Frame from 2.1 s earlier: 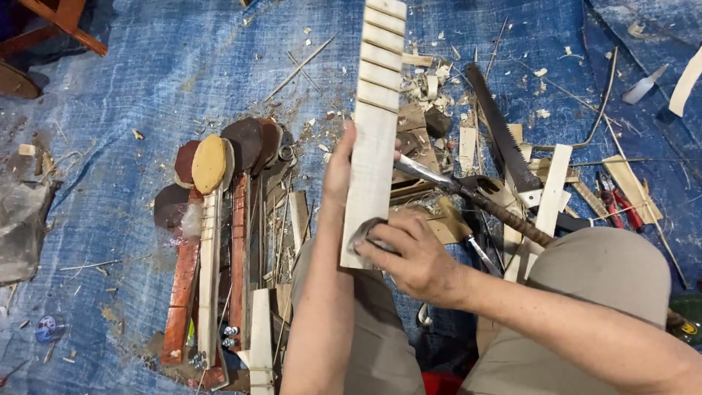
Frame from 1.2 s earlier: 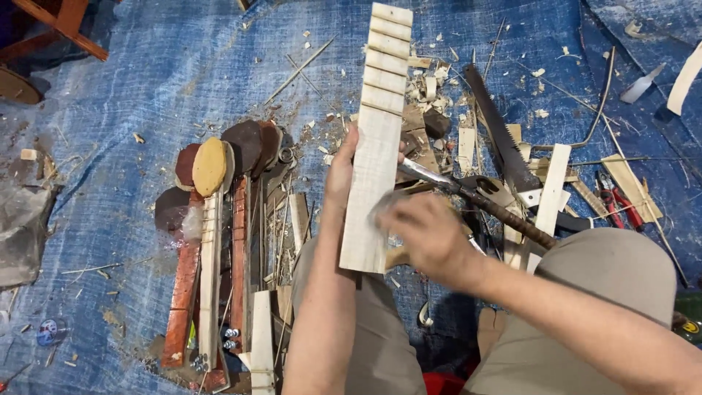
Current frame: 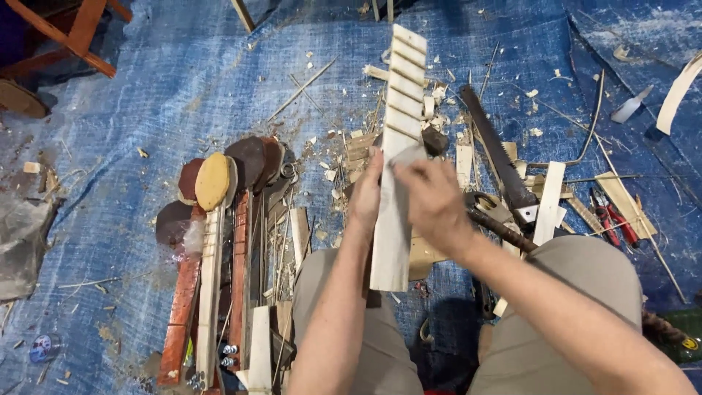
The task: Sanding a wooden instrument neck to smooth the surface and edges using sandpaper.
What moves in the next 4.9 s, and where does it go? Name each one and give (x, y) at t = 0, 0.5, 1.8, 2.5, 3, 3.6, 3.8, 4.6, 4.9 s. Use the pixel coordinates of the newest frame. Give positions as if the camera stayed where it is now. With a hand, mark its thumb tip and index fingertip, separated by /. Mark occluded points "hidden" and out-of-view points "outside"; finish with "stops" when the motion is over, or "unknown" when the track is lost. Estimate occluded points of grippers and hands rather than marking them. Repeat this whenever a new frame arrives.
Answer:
pale wooden fretted neck: (399, 157) (389, 151) (393, 135) (378, 138) (383, 139) (348, 130) (343, 137) (337, 143) (343, 141)
small gray sandpaper piece: (408, 161) (392, 157) (399, 146) (403, 143) (402, 146) (393, 151) (380, 165) (376, 167) (386, 158)
left hand: (377, 148)/(389, 158) (365, 155)/(386, 157) (378, 159)/(391, 148) (367, 160)/(370, 133) (373, 166)/(374, 142) (342, 158)/(355, 134) (318, 159)/(342, 133) (299, 159)/(348, 127) (304, 157)/(355, 128)
right hand: (411, 174)/(390, 173) (395, 167)/(378, 160) (404, 161)/(381, 144) (409, 160)/(387, 146) (412, 162)/(392, 147) (398, 175)/(373, 167) (388, 181)/(363, 171) (385, 183)/(361, 176) (390, 175)/(368, 171)

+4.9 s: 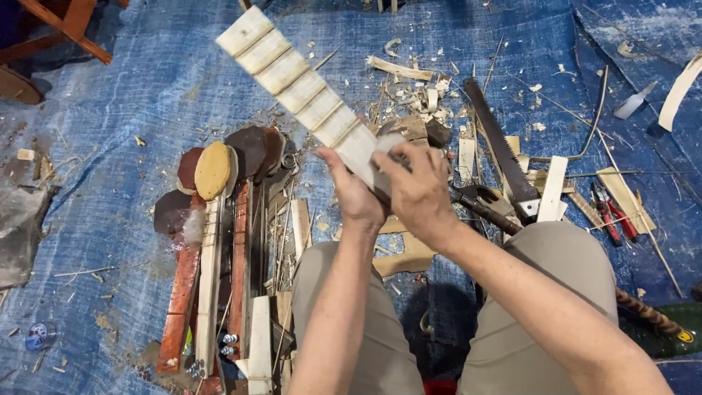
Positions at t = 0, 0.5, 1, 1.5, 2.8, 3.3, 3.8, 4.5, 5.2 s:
pale wooden fretted neck: (344, 132) (339, 132) (328, 138) (318, 133) (301, 143) (289, 136) (290, 134) (294, 135) (286, 136)
small gray sandpaper piece: (388, 149) (380, 162) (391, 158) (382, 173) (408, 169) (389, 187) (401, 174) (393, 184) (392, 190)
left hand: (304, 148)/(357, 118) (305, 151)/(356, 121) (296, 152)/(351, 131) (290, 149)/(340, 127) (277, 158)/(323, 131) (269, 158)/(318, 130) (266, 155)/(310, 124) (267, 153)/(316, 128) (257, 156)/(307, 128)
right hand: (392, 167)/(369, 162) (379, 182)/(361, 177) (389, 176)/(374, 172) (388, 185)/(370, 182) (408, 187)/(392, 183) (398, 203)/(376, 197) (406, 189)/(386, 182) (403, 197)/(384, 192) (399, 205)/(378, 199)

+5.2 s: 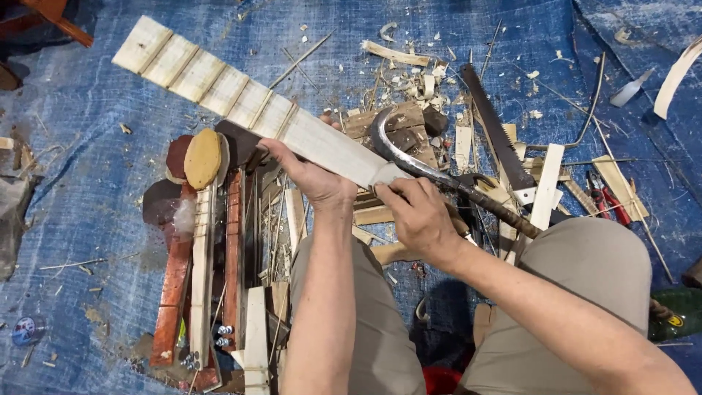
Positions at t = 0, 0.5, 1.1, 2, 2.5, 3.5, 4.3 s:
pale wooden fretted neck: (281, 121) (285, 120) (291, 118) (275, 117) (281, 117) (374, 126) (386, 119)
small gray sandpaper piece: (389, 178) (393, 188) (395, 189) (407, 194) (408, 182) (414, 145) (420, 135)
left hand: (250, 142)/(303, 112) (253, 141)/(308, 112) (257, 140)/(310, 112) (245, 141)/(294, 103) (258, 142)/(300, 107) (343, 146)/(390, 132) (365, 147)/(409, 131)
right hand: (397, 193)/(374, 187) (401, 205)/(383, 199) (402, 208)/(384, 199) (411, 211)/(393, 203) (414, 196)/(395, 188) (418, 161)/(400, 152) (424, 153)/(406, 142)

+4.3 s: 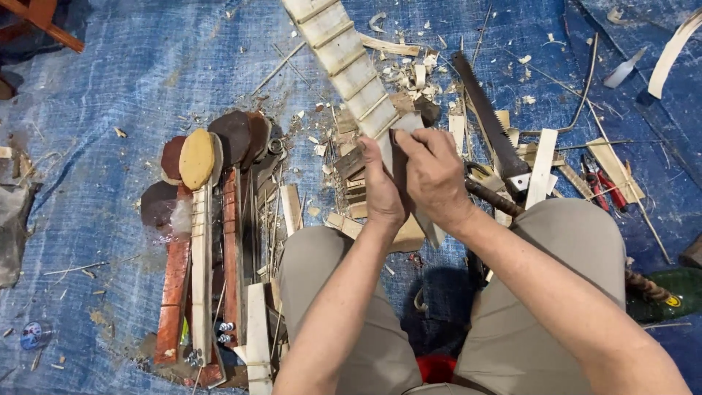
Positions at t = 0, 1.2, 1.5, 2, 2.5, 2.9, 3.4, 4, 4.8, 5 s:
pale wooden fretted neck: (373, 113) (374, 121) (373, 123) (359, 122) (331, 115) (315, 116) (307, 116) (276, 117) (260, 122) (249, 127)
small gray sandpaper piece: (407, 127) (404, 132) (406, 130) (395, 146) (378, 166) (378, 173) (393, 156) (381, 178) (379, 184) (389, 187)
left hand: (353, 143)/(397, 125) (342, 137)/(398, 121) (336, 136)/(391, 122) (323, 136)/(376, 119) (300, 136)/(352, 117) (287, 133)/(340, 114) (280, 136)/(329, 115) (252, 140)/(300, 112) (237, 148)/(272, 110) (230, 150)/(259, 109)
right hand: (412, 145)/(394, 135) (407, 147)/(389, 144) (406, 147)/(389, 139) (394, 164)/(378, 155) (383, 180)/(366, 174) (382, 188)/(365, 182) (390, 173)/(375, 166) (389, 194)/(369, 186) (384, 203)/(365, 195) (388, 207)/(374, 196)

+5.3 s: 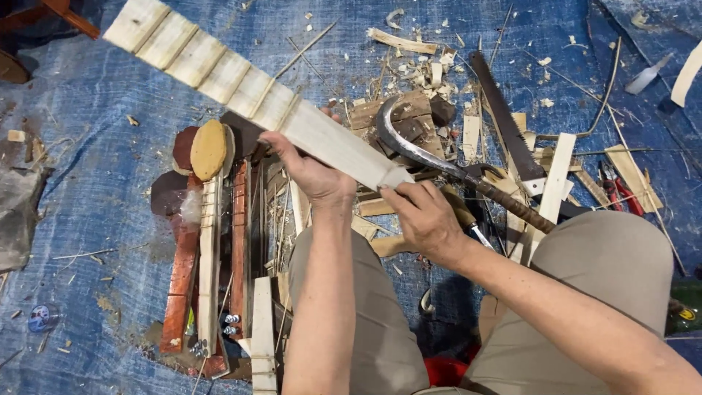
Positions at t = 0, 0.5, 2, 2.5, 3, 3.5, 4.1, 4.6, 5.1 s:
pale wooden fretted neck: (278, 110) (302, 105) (339, 106) (360, 112) (376, 111) (401, 128) (404, 130) (334, 115) (328, 112)
small gray sandpaper piece: (395, 181) (402, 176) (410, 164) (419, 158) (419, 154) (429, 142) (421, 148) (399, 180) (395, 178)
left hand: (257, 140)/(278, 96) (273, 135)/(300, 90) (307, 134)/(352, 102) (328, 139)/(373, 111) (344, 138)/(396, 117) (368, 140)/(426, 133) (379, 141)/(429, 136) (305, 136)/(353, 112) (297, 137)/(336, 104)
right hand: (395, 201)/(380, 190) (407, 195)/(389, 185) (413, 187)/(397, 169) (417, 179)/(403, 161) (420, 175)/(406, 159) (434, 158)/(410, 146) (430, 163)/(410, 155) (401, 200)/(385, 191) (398, 196)/(382, 186)

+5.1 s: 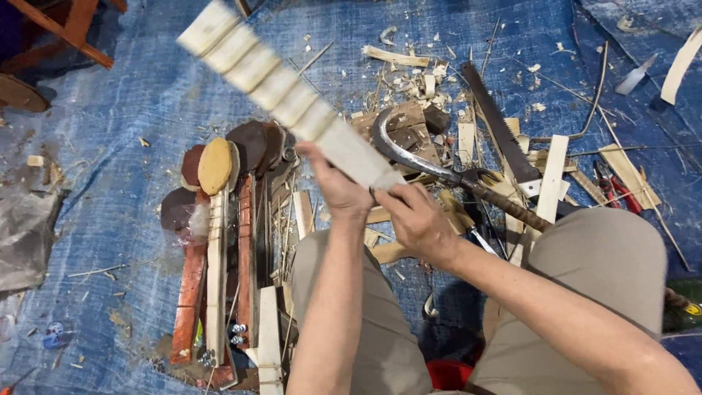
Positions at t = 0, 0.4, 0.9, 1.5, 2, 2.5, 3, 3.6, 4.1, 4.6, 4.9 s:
pale wooden fretted neck: (319, 123) (272, 129) (274, 125) (323, 121) (356, 101) (337, 104) (359, 124) (351, 118) stops
small gray sandpaper piece: (387, 182) (402, 192) (411, 183) (384, 138) (379, 105) (387, 114) (415, 131) (377, 96) (370, 106) (382, 99) (376, 105)
left hand: (290, 148)/(327, 116) (254, 152)/(288, 118) (251, 152)/(291, 117) (295, 138)/(339, 114) (334, 116)/(372, 100) (309, 113)/(345, 91) (280, 114)/(324, 85) (282, 116)/(320, 82) (293, 121)/(315, 89) (301, 118)/(327, 88) (296, 118)/(323, 85)
right hand: (391, 200)/(375, 191) (393, 228)/(390, 201) (413, 200)/(398, 193) (390, 157)/(370, 148) (383, 123)/(366, 114) (379, 126)/(379, 113) (406, 146)/(399, 132) (381, 115)/(367, 103) (371, 130)/(358, 122) (378, 122)/(367, 111) (377, 130)/(363, 118)

